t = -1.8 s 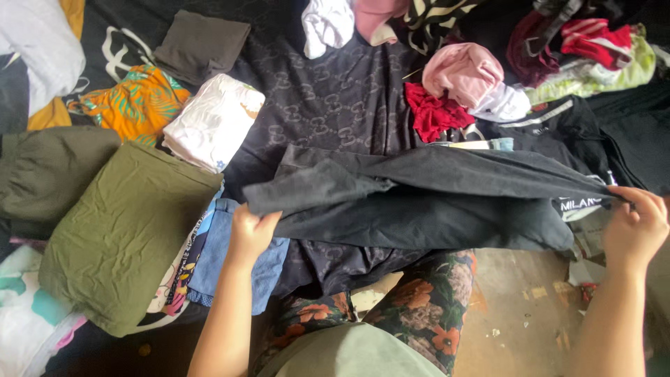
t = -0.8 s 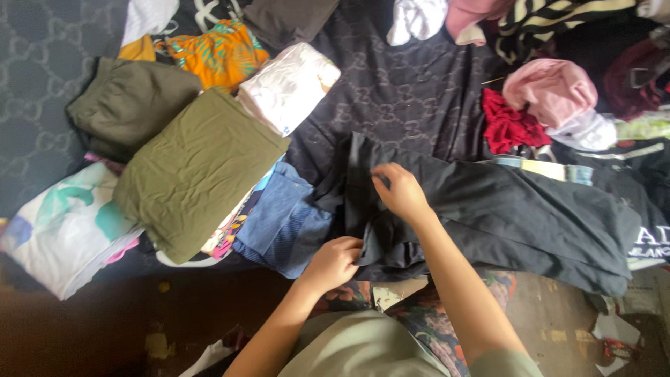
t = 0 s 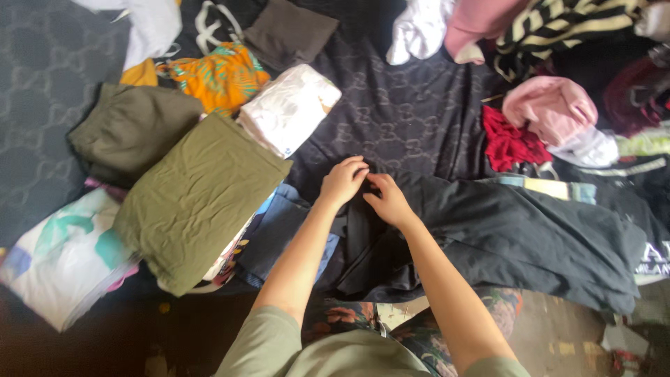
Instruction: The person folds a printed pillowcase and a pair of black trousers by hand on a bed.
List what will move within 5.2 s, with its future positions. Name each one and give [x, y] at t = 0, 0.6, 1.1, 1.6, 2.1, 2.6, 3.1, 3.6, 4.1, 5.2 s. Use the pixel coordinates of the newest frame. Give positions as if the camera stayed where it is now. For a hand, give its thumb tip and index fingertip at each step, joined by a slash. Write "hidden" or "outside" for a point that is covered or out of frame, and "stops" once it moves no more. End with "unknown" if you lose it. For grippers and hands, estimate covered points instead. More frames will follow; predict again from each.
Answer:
dark gray T-shirt: [487, 230] [476, 232] [485, 235] [485, 234] [483, 235] [484, 229] [475, 224] [475, 221] [498, 237] [482, 227]
left hand: [360, 173]/[364, 167] [371, 291]/[358, 252] [367, 202]/[365, 198] [369, 224]/[358, 204] [363, 220]/[355, 208] [408, 213]/[400, 193] [414, 196]/[409, 171] [413, 193]/[407, 168] [586, 237]/[597, 208] [652, 237]/[651, 199]
right hand: [366, 196]/[368, 176] [402, 268]/[402, 254] [435, 223]/[437, 219] [430, 228]/[461, 214] [392, 235]/[402, 208] [625, 262]/[640, 262] [611, 260]/[615, 279] [612, 268]/[607, 280] [661, 271]/[669, 269] [613, 278]/[628, 279]

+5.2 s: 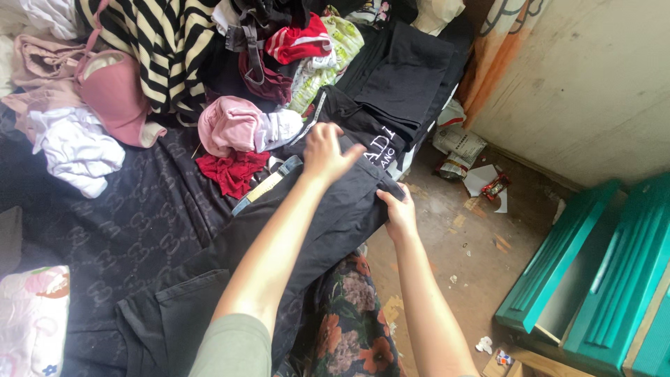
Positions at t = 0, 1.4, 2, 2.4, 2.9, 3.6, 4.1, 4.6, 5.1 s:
dark gray T-shirt: [277, 246] [267, 235] [265, 243] [244, 276] [244, 272] [241, 273] [259, 257] [242, 270] [204, 297]
left hand: [362, 153]/[339, 132] [387, 201]/[382, 175] [346, 205]/[340, 184] [288, 246]/[279, 225] [259, 262]/[247, 242] [254, 252]/[223, 250] [315, 237]/[280, 223] [298, 246]/[276, 224] [173, 328]/[169, 296]
right hand: [379, 192]/[387, 183] [389, 173]/[381, 175] [376, 192]/[377, 172] [274, 264]/[268, 255] [273, 248]/[270, 215] [287, 222]/[285, 198] [320, 230]/[317, 218] [322, 225]/[292, 231] [243, 279]/[238, 261]

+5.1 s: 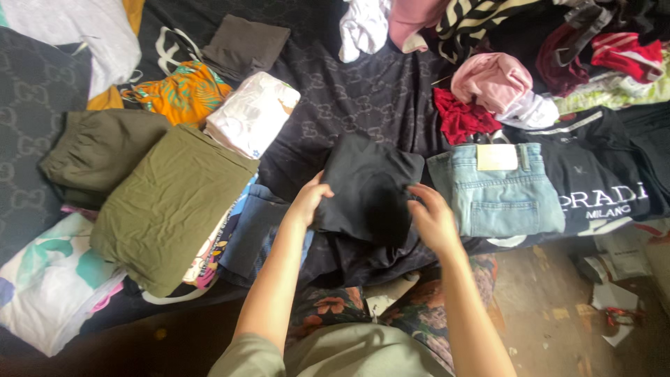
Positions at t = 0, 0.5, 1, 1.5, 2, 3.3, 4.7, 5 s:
dark gray T-shirt: [366, 191] [358, 190] [358, 192] [362, 190] [362, 193] [311, 204] [348, 268] [358, 259]
left hand: [330, 194]/[336, 170] [324, 177]/[326, 172] [322, 175]/[322, 168] [341, 171]/[339, 156] [356, 186]/[341, 159] [289, 193]/[319, 184] [308, 262]/[321, 260] [317, 253]/[335, 251]
right hand: [411, 201]/[413, 185] [364, 205]/[376, 173] [372, 242]/[369, 228] [369, 209]/[372, 197] [368, 194]/[385, 165] [331, 245]/[322, 230] [389, 262]/[385, 241] [413, 255]/[404, 240]

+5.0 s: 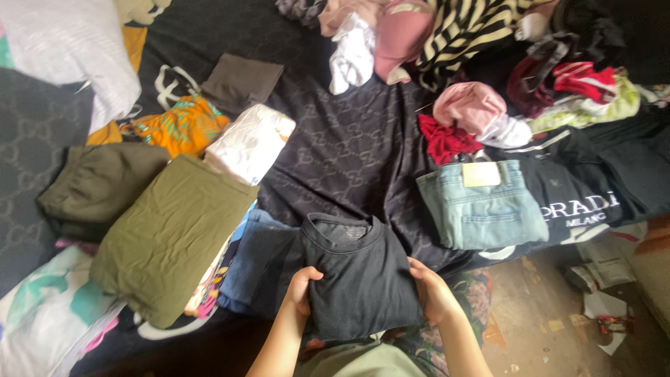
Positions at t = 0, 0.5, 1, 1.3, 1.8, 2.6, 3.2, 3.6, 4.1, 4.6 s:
dark gray T-shirt: [359, 278] [379, 202] [373, 211] [371, 209] [376, 210] [444, 113] [457, 125] [584, 121] [542, 173] [560, 169]
bunch of pink, red and white clothes: [468, 119] [468, 119] [467, 124] [444, 112] outside stops
left hand: [319, 275]/[336, 272] [343, 206]/[355, 203] [343, 219]/[356, 220] [344, 215]/[356, 215] [346, 216]/[359, 216] [414, 129]/[429, 125] [455, 119]/[455, 113] [578, 123]/[574, 103] [503, 164]/[484, 162] [529, 198]/[537, 177]
right hand: [412, 270]/[401, 257] [450, 167]/[463, 154] [457, 147]/[470, 118] [456, 101]/[460, 93] [416, 151]/[420, 137] [449, 200]/[467, 178] [477, 187]/[498, 176] [640, 152]/[627, 143] [564, 200]/[578, 202] [531, 190]/[558, 179]

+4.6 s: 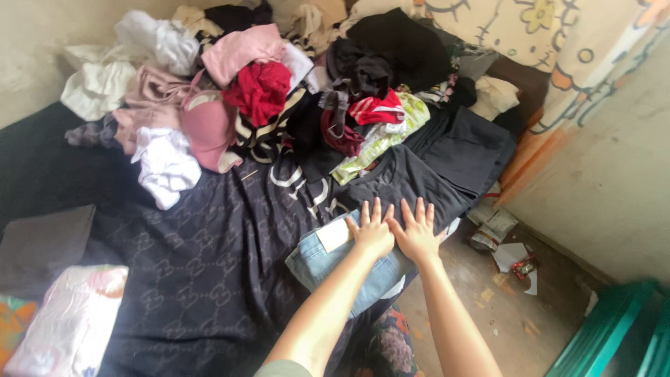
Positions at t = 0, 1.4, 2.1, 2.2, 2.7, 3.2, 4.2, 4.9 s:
dark gray T-shirt: [403, 188] [415, 200] stops
black trousers: [307, 136] [310, 136] [238, 288] [232, 296] outside [236, 360] [190, 373] [292, 326]
left hand: [391, 228]/[389, 204] [257, 273]/[244, 259] [259, 274]/[257, 259] [257, 274]/[262, 257] [201, 294]/[208, 272] [163, 318]/[172, 293] outside [210, 332]/[207, 332]
right hand: [388, 222]/[404, 200] [317, 155]/[325, 164] [214, 376]/[236, 365] outside outside [298, 320]/[312, 331] [392, 267]/[377, 230] [358, 249]/[375, 236]

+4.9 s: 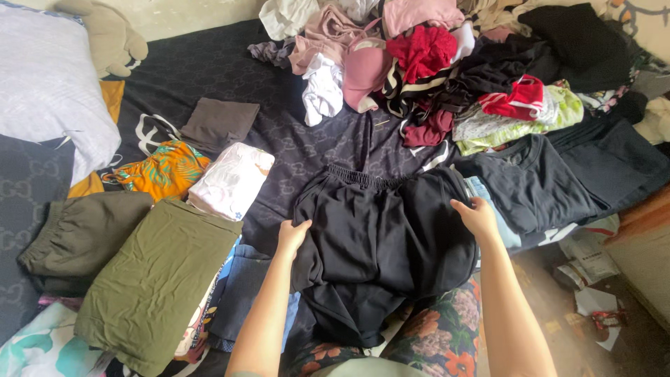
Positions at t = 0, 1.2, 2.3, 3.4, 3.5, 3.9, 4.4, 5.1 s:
black trousers: [377, 241] [374, 246] [359, 240] [381, 167] [385, 162] [422, 194] [319, 237] [333, 193]
left hand: [307, 222]/[301, 224] [326, 195]/[316, 189] [344, 131]/[333, 119] [376, 249]/[362, 237] [397, 265]/[365, 251] [318, 269]/[331, 257] [266, 142]/[304, 130] [257, 122]/[285, 107]
right hand: [454, 203]/[472, 199] [443, 201]/[447, 179] [383, 144]/[378, 126] [415, 6]/outside outside outside [442, 193]/[433, 230] [425, 217]/[427, 194]

